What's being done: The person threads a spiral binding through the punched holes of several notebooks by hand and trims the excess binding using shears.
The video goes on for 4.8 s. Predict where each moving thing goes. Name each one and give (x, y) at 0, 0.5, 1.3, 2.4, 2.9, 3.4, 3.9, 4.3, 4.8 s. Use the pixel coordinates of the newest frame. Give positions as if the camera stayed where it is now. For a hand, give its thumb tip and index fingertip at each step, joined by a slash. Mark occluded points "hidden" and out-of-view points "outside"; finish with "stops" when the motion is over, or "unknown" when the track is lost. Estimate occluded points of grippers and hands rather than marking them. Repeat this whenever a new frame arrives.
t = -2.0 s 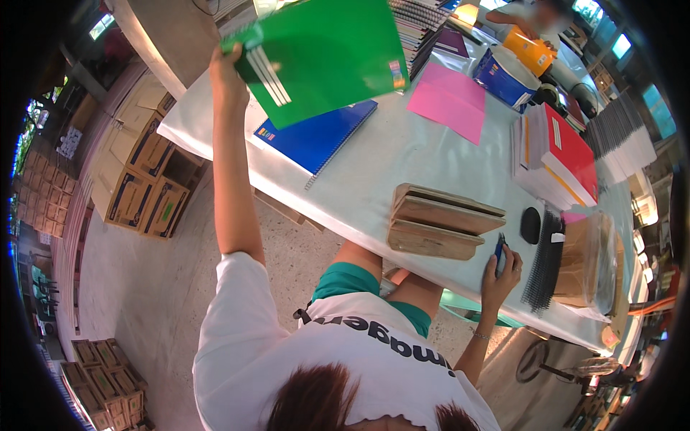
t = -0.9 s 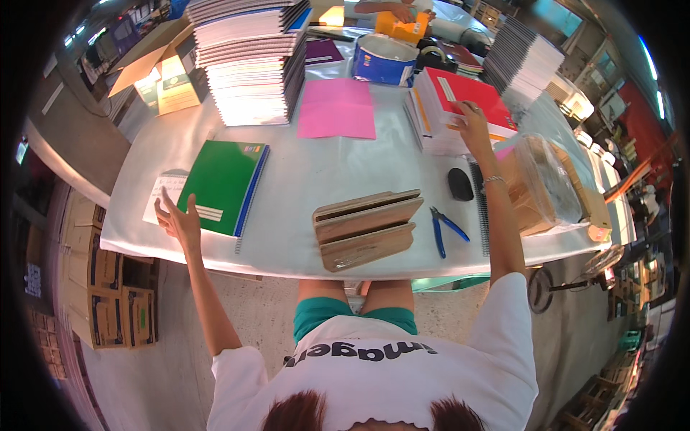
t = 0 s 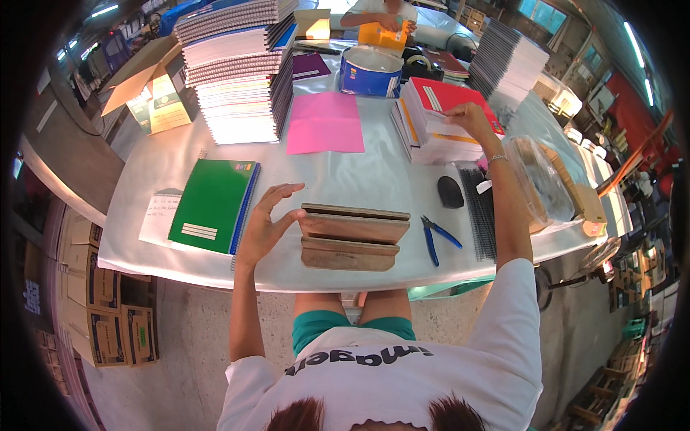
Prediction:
red notebook: (455, 106) (456, 108) (434, 128) (399, 186) (346, 201) stops
black spiral coil: hidden hidden hidden hidden hidden hidden (480, 187) (470, 194) (473, 204)
left hand: (304, 214)/(302, 187) (293, 203)/(295, 182) (403, 139)/(404, 121) (335, 196)/(336, 163) (305, 217)/(292, 198) (251, 166)/(269, 151) (319, 173)/(291, 149) (430, 215)/(413, 181) (427, 208)/(414, 193)
right hand: (445, 122)/(444, 113) (447, 112)/(445, 105) (457, 174)/(473, 153) (427, 226)/(432, 209) (446, 219)/(442, 202) (467, 188)/(470, 182) (474, 176)/(472, 170) (456, 193)/(450, 179) (450, 203)/(446, 186)

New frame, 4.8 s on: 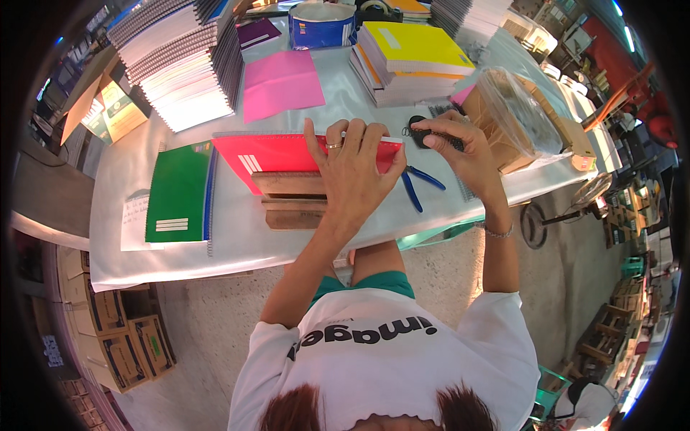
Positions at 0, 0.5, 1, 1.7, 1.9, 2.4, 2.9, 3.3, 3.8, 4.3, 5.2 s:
red notebook: (308, 156) (308, 156) (303, 171) (303, 189) (303, 189) (303, 187) (300, 172) (298, 158) (307, 152) (307, 157) (300, 158)
black spiral coil: (448, 140) (443, 149) (446, 151) (430, 182) (429, 184) (415, 185) (434, 167) (438, 152) (423, 139) (410, 129) (422, 150)
left hand: (397, 150)/(380, 136) (396, 154)/(384, 142) (396, 178)/(385, 161) (368, 214)/(374, 202) (372, 215)/(374, 204) (368, 208)/(370, 199) (387, 184)/(375, 168) (392, 158)/(379, 137) (388, 144)/(378, 123) (375, 138)/(373, 119) (385, 150)/(384, 129)
right hand: (422, 142)/(415, 124) (422, 144)/(416, 141) (418, 160)/(414, 148) (408, 198)/(398, 190) (408, 206)/(398, 196) (403, 205)/(393, 195) (416, 189)/(407, 172) (412, 161)/(406, 145) (408, 145)/(400, 131) (390, 142)/(390, 129) (403, 149)/(399, 135)

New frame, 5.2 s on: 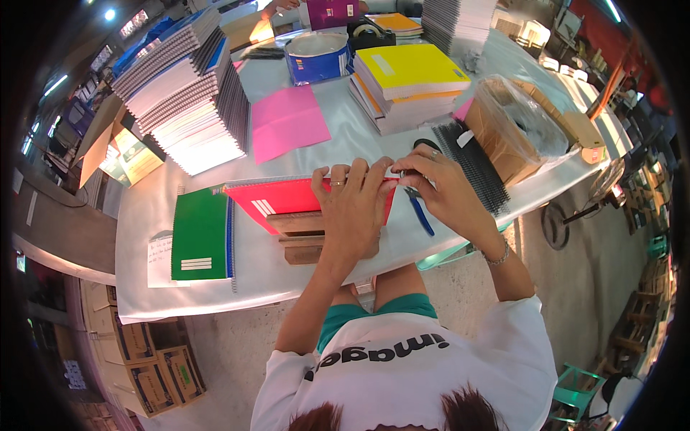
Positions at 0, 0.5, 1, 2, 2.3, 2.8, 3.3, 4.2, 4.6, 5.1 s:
black spiral coil: (423, 179) (419, 178) (420, 177) (433, 178) (422, 180) (430, 178) (427, 176) (436, 171) (434, 169) (435, 165)
left hand: (388, 183)/(385, 162) (390, 185)/(387, 166) (396, 186)/(386, 167) (397, 188)/(388, 166) (389, 187)/(389, 166) (392, 184)/(389, 165) (402, 186)/(391, 168) stops

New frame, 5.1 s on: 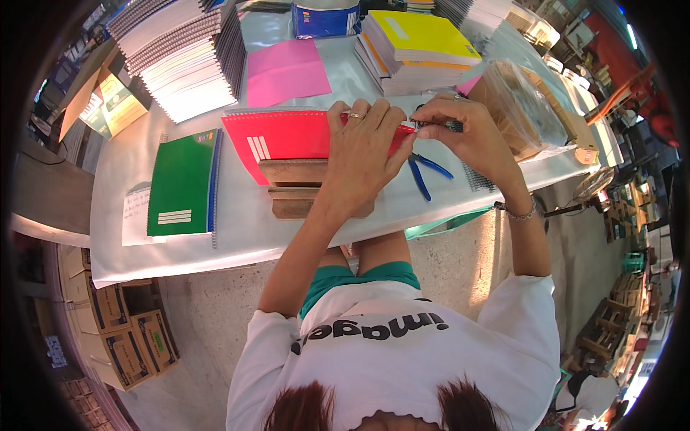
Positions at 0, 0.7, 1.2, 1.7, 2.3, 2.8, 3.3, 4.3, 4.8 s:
black spiral coil: (447, 126) (443, 128) (443, 126) (446, 130) (442, 137) (438, 137) (454, 134) (450, 140) (443, 144)
left hand: (408, 139)/(398, 122) (400, 130)/(399, 118) (397, 127)/(398, 119) (394, 122)/(397, 117) (389, 135)/(396, 122) (397, 133)/(397, 122) (411, 141)/(393, 118) (406, 137)/(395, 120) (411, 143)/(395, 122)

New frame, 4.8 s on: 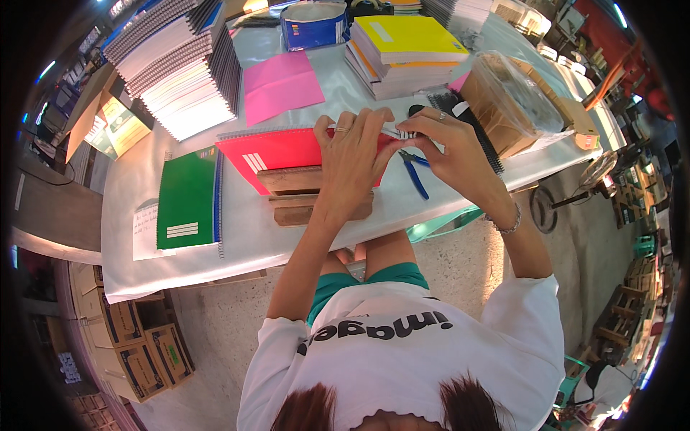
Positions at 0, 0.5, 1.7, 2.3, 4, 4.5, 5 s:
left hand: (401, 144)/(383, 124) (378, 147)/(388, 140) (391, 143)/(387, 128) (393, 141)/(386, 127) (387, 140)/(389, 123) (382, 138)/(390, 122) (376, 149)/(389, 122)

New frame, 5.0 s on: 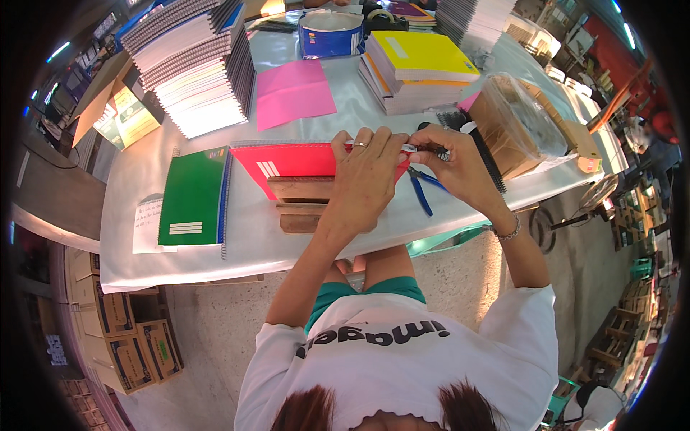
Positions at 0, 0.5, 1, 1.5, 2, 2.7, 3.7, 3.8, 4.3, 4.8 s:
black spiral coil: (440, 155) (442, 159) (440, 158) (441, 160) (443, 171) (430, 168) (426, 168) (424, 167) (428, 156) (435, 157)
left hand: (386, 164)/(402, 139) (387, 165)/(403, 139) (387, 167)/(403, 138) (384, 176)/(401, 161) (385, 189)/(398, 182) (391, 191)/(400, 185) (386, 177)/(393, 160) (389, 174)/(394, 154) (393, 159)/(401, 141) (395, 161)/(400, 145)
right hand: (411, 159)/(413, 144) (411, 160)/(417, 143) (415, 161)/(413, 146) (422, 168)/(417, 153) (418, 181)/(413, 164) (417, 180)/(410, 160) (422, 177)/(411, 158) (421, 174)/(412, 156) (419, 162)/(415, 143) (420, 162)/(415, 146)

